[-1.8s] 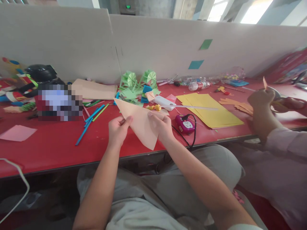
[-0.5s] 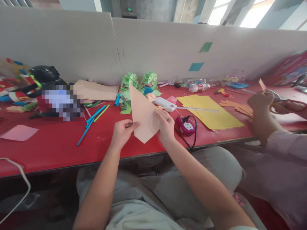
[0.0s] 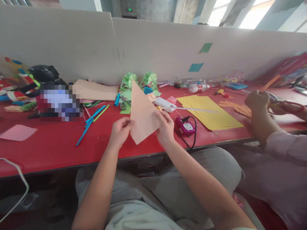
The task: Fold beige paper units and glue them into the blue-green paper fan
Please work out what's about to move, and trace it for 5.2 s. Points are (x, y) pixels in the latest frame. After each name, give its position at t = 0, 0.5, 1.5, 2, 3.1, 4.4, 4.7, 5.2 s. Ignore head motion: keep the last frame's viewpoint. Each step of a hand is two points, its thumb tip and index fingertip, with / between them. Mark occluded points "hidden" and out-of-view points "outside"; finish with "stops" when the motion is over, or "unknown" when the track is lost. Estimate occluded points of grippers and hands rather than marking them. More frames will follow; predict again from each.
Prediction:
beige paper sheet: (142, 116) (136, 122) (132, 130) (136, 128) (134, 145) (145, 136) (151, 143) (141, 141)
left hand: (136, 120)/(135, 121) (123, 121)/(123, 121) (119, 122)/(121, 115) (124, 121)/(123, 111) (140, 125)/(140, 127) (118, 126)/(118, 129) (126, 127)/(126, 130) (115, 124)/(118, 126)
right hand: (156, 112)/(156, 111) (146, 118)/(145, 119) (144, 122)/(144, 119) (139, 134)/(136, 131) (141, 125)/(142, 129) (157, 120)/(156, 122) (140, 127)/(138, 126) (149, 128)/(148, 131)

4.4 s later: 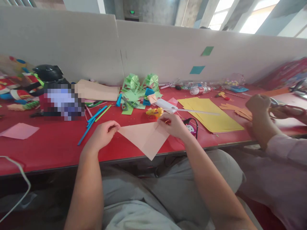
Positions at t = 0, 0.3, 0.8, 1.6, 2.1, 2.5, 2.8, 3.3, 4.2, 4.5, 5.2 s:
beige paper sheet: (146, 137) (152, 144) (142, 141) (136, 135) (135, 140) (146, 135) (145, 133) (135, 116) (143, 139) (137, 116) (144, 133)
left hand: (120, 126)/(120, 129) (127, 127)/(128, 130) (117, 124)/(119, 126) (118, 121)/(119, 118) (134, 126)/(134, 126) (121, 130)/(120, 130) (117, 131)/(116, 132) (127, 120)/(128, 114) (137, 135)/(134, 134) (135, 123)/(132, 119) (128, 124)/(125, 123)
right hand: (158, 121)/(157, 123) (142, 127)/(139, 126) (151, 129)/(149, 132) (149, 124)/(147, 127) (146, 127)/(143, 129) (157, 122)/(153, 123) (160, 121)/(156, 122) (153, 117)/(151, 114) (153, 117)/(150, 110) (149, 119)/(146, 116) (149, 123)/(147, 121)

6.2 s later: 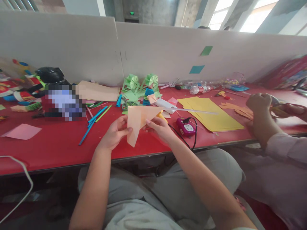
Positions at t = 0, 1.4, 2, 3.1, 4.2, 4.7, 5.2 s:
beige paper sheet: (140, 119) (139, 125) (139, 124) (139, 126) (138, 129) (139, 130) (143, 124)
left hand: (135, 129)/(132, 118) (131, 117)/(131, 119) (131, 116)/(130, 119) (133, 118)/(131, 121) (128, 117)/(127, 120) (129, 117)/(127, 119) (136, 121)/(134, 122)
right hand: (147, 121)/(144, 121) (139, 127)/(139, 126) (140, 126)/(139, 123) (141, 125)/(139, 123) (142, 126)/(142, 129) (142, 126)/(143, 131) (146, 123)/(146, 128)

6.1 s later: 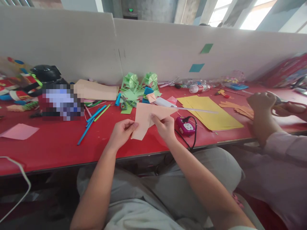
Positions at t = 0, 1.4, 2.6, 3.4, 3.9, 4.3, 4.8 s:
beige paper sheet: (148, 116) (148, 115) (147, 145) (136, 139) (142, 138) (143, 144) (146, 136)
left hand: (139, 124)/(138, 127) (132, 121)/(133, 120) (135, 128)/(136, 128) (122, 125)/(121, 126) (129, 125)/(130, 124) (135, 130)/(136, 130) (121, 131)/(121, 131)
right hand: (152, 114)/(152, 120) (152, 116)/(151, 114) (142, 130)/(141, 130) (149, 131)/(150, 133) (143, 126)/(142, 129) (140, 130)/(137, 133) (149, 125)/(146, 128)

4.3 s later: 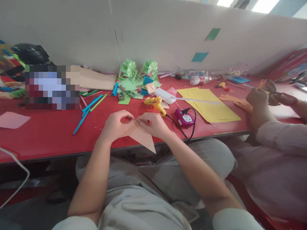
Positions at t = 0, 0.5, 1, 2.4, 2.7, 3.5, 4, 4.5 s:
beige paper sheet: (141, 135) (144, 127) (136, 119) (132, 134) (126, 127) (129, 123) (130, 127) (131, 130)
left hand: (133, 120)/(134, 120) (118, 121)/(119, 122) (131, 119)/(125, 103) (138, 117)/(132, 120) (129, 110)/(124, 113) (136, 121)/(132, 110) (124, 123)/(125, 110) (126, 124)/(132, 118)
right hand: (138, 121)/(136, 124) (148, 115)/(145, 118) (147, 110)/(144, 106) (140, 119)/(142, 123) (140, 124)/(141, 126) (131, 127)/(132, 111) (141, 119)/(141, 115) (141, 114)/(144, 118)

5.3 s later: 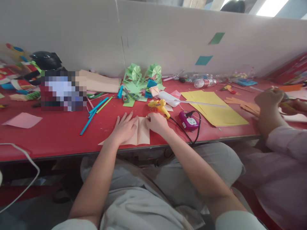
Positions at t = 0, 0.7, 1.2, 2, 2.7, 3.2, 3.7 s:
beige paper sheet: (134, 134) (133, 134) (133, 135) (128, 136) stops
narrow beige paper strip: hidden hidden hidden (145, 130) (147, 133) (137, 116) (128, 84)
left hand: (134, 124)/(138, 117) (135, 124)/(137, 116) (135, 124)/(137, 116) (134, 124)/(136, 116) (134, 124)/(135, 116) (132, 125)/(132, 120) (133, 124)/(132, 122)
right hand: (147, 119)/(148, 123) (145, 122)/(152, 128) (149, 126)/(150, 130) (150, 131)/(155, 138) (150, 139)/(158, 141) (142, 116)/(144, 118) (130, 93)/(128, 91)

